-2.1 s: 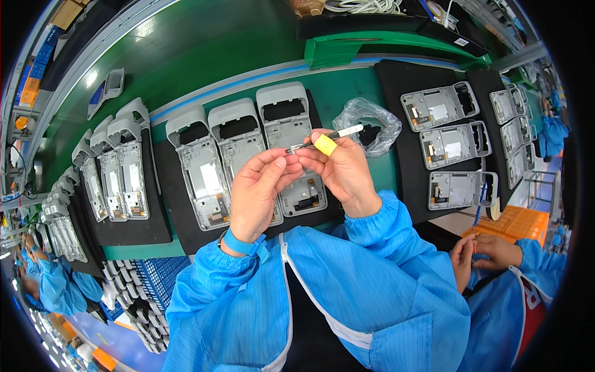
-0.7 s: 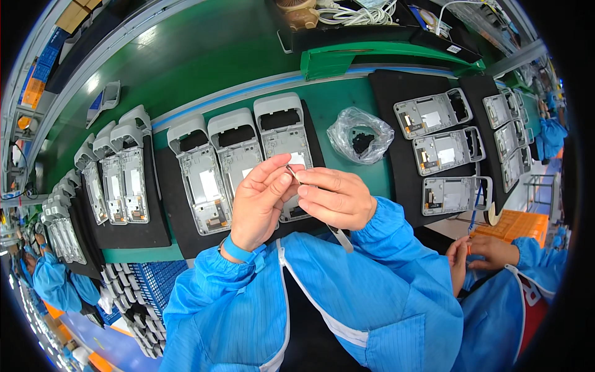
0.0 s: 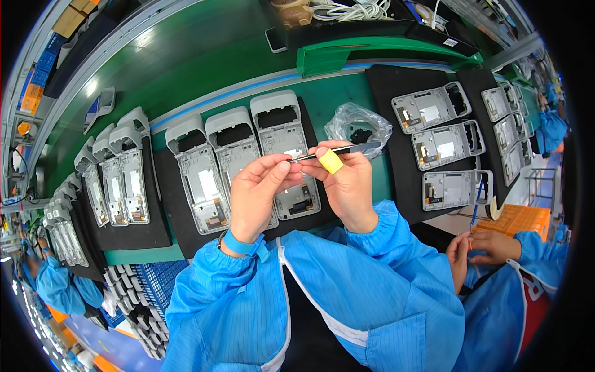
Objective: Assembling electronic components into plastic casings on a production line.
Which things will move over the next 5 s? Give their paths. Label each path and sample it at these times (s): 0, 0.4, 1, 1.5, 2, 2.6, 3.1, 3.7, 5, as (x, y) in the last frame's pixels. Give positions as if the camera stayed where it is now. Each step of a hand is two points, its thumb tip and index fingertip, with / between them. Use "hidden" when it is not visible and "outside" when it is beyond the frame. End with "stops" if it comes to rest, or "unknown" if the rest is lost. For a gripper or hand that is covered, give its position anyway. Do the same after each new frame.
metal tweezers: (337, 152) (334, 148) (338, 144) (322, 172) (313, 174) (316, 165) (344, 143) (334, 155) (296, 165)
tiny black component: (289, 161) (287, 156) (284, 158) (287, 163) (288, 163) (286, 159) (278, 158) (275, 156) (278, 164)
left hand: (281, 164)/(289, 155) (279, 161)/(289, 155) (277, 163)/(282, 157) (281, 167)/(283, 160) (282, 168)/(285, 160) (277, 162)/(288, 158) (273, 163)/(284, 160) (268, 161)/(274, 156) (273, 168)/(275, 160)
right hand: (324, 151)/(318, 143) (327, 145)/(319, 140) (325, 153)/(319, 143) (297, 170)/(298, 160) (297, 171)/(299, 161) (299, 170)/(297, 158) (345, 133)/(325, 130) (320, 162)/(323, 147) (291, 169)/(290, 157)

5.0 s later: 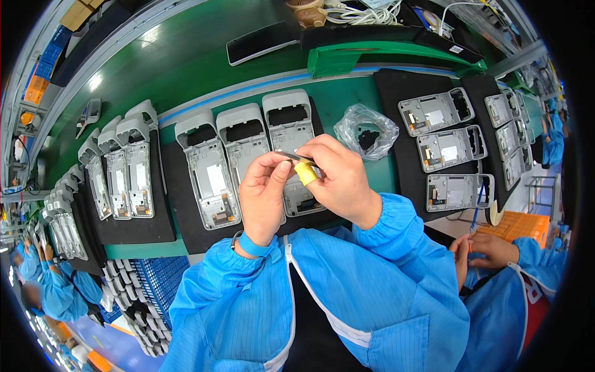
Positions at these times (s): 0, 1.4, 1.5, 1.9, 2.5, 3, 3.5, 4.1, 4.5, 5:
metal tweezers: (308, 162) (330, 140) (329, 139) (331, 140) (331, 140) (326, 141) (331, 141) (358, 124) (343, 123) (336, 124)
tiny black component: (289, 161) (280, 157) (281, 157) (283, 158) (287, 160) (287, 162) (289, 163) (318, 133) (302, 130) (301, 132)
left hand: (285, 165)/(287, 157) (272, 158)/(280, 156) (272, 157)/(280, 155) (275, 159)/(282, 156) (278, 161)/(285, 158) (278, 163)/(284, 160) (282, 164)/(286, 161) (278, 181)/(276, 164) (298, 175)/(296, 143) (296, 173)/(295, 142)
right hand: (303, 166)/(303, 154) (319, 144)/(315, 135) (320, 141)/(315, 132) (321, 141)/(318, 133) (322, 141)/(319, 133) (319, 143)/(316, 135) (321, 143)/(319, 135) (352, 123)/(350, 115) (333, 123)/(334, 114) (327, 124)/(328, 116)

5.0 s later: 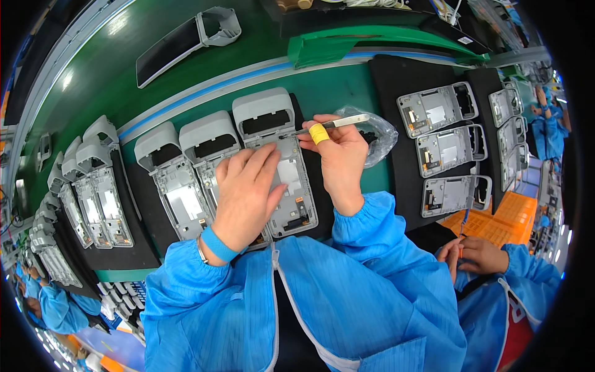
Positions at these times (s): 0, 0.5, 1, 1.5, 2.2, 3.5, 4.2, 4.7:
metal tweezers: (325, 126) (327, 123) (326, 125) (333, 129) (324, 140) (387, 137) (424, 163) (349, 173)
left hand: (280, 189)/(277, 154) (277, 180)/(275, 146) (285, 178)/(280, 142) (291, 177)/(280, 138) (282, 179)/(273, 143) (340, 176)/(349, 161) (349, 121)/(351, 113) (312, 179)/(308, 164)
right hand: (314, 127)/(315, 116) (312, 124)/(315, 115) (311, 127)/(314, 118) (317, 126)/(318, 117) (306, 142)/(305, 136) (377, 145)/(378, 135) (410, 166)/(400, 157) (328, 182)/(323, 171)

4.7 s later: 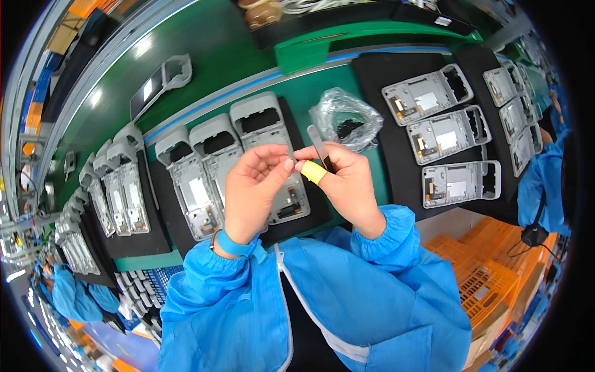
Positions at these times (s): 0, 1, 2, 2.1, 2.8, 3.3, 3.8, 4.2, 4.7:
metal tweezers: (324, 156) (261, 163) (282, 151) (282, 148) (253, 166) (252, 166) (270, 132) (266, 131) (265, 134)
tiny black component: (294, 161) (235, 176) (222, 188) (220, 188) (219, 189) (217, 190) (236, 155) stops
left hand: (288, 162)/(288, 152) (230, 179)/(219, 168) (219, 189)/(217, 188) (219, 190)/(214, 189) (218, 191)/(214, 189) (219, 193)/(217, 190) (219, 196)/(215, 184) (233, 185)/(228, 162) unknown
right hand: (305, 166)/(300, 155) (245, 176)/(239, 170) (287, 142)/(266, 134) (282, 148)/(262, 136) (240, 175)/(237, 162) (241, 176)/(238, 162) (258, 136)/(260, 128) (252, 138)/(254, 128) (249, 142)/(252, 134)

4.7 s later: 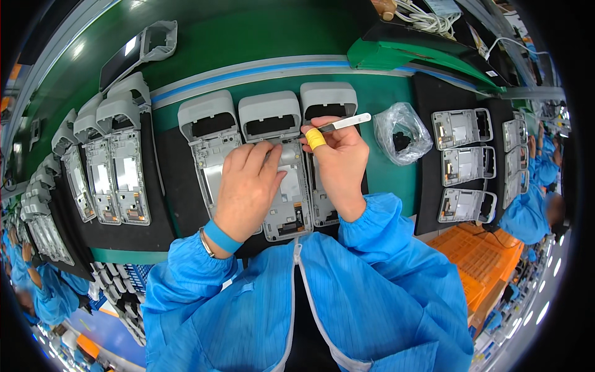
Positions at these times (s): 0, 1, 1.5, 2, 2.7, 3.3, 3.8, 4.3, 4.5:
metal tweezers: (330, 127) (328, 132) (323, 136) (373, 143) (413, 172) (459, 189) (435, 178) (430, 171) (433, 170)
right hand: (308, 132)/(313, 123) (306, 134)/(312, 125) (303, 139)/(309, 128) (346, 141)/(356, 129) (399, 168)/(404, 158) (454, 184)/(455, 174) (422, 179)/(423, 169) (416, 172)/(418, 163) (418, 172)/(421, 161)

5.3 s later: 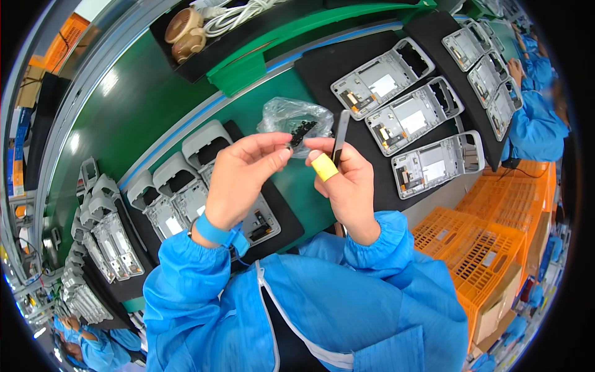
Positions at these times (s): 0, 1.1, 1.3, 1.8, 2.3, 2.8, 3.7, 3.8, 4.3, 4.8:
metal tweezers: (337, 151) (206, 202) (202, 209) (203, 218) (202, 220) (199, 217) (181, 186) stops
tiny black component: (290, 147) (184, 225) (181, 222) (183, 226) (180, 233) (180, 236) (168, 215) (162, 209) (161, 204) (164, 202)
left hand: (287, 154)/(287, 139) (181, 230)/(178, 222) (184, 228)/(172, 222) (182, 231)/(171, 229) (186, 235)/(171, 230) (187, 238)/(169, 230) (180, 249)/(156, 230) (190, 254)/(167, 230) (173, 223)/(163, 210) (175, 223)/(163, 208)
right hand: (315, 157)/(310, 145) (199, 205)/(193, 196) (194, 223)/(188, 211) (197, 228)/(189, 221) (196, 231)/(187, 223) (193, 229)/(188, 223) (172, 195)/(172, 188) (169, 188)/(169, 181) stops

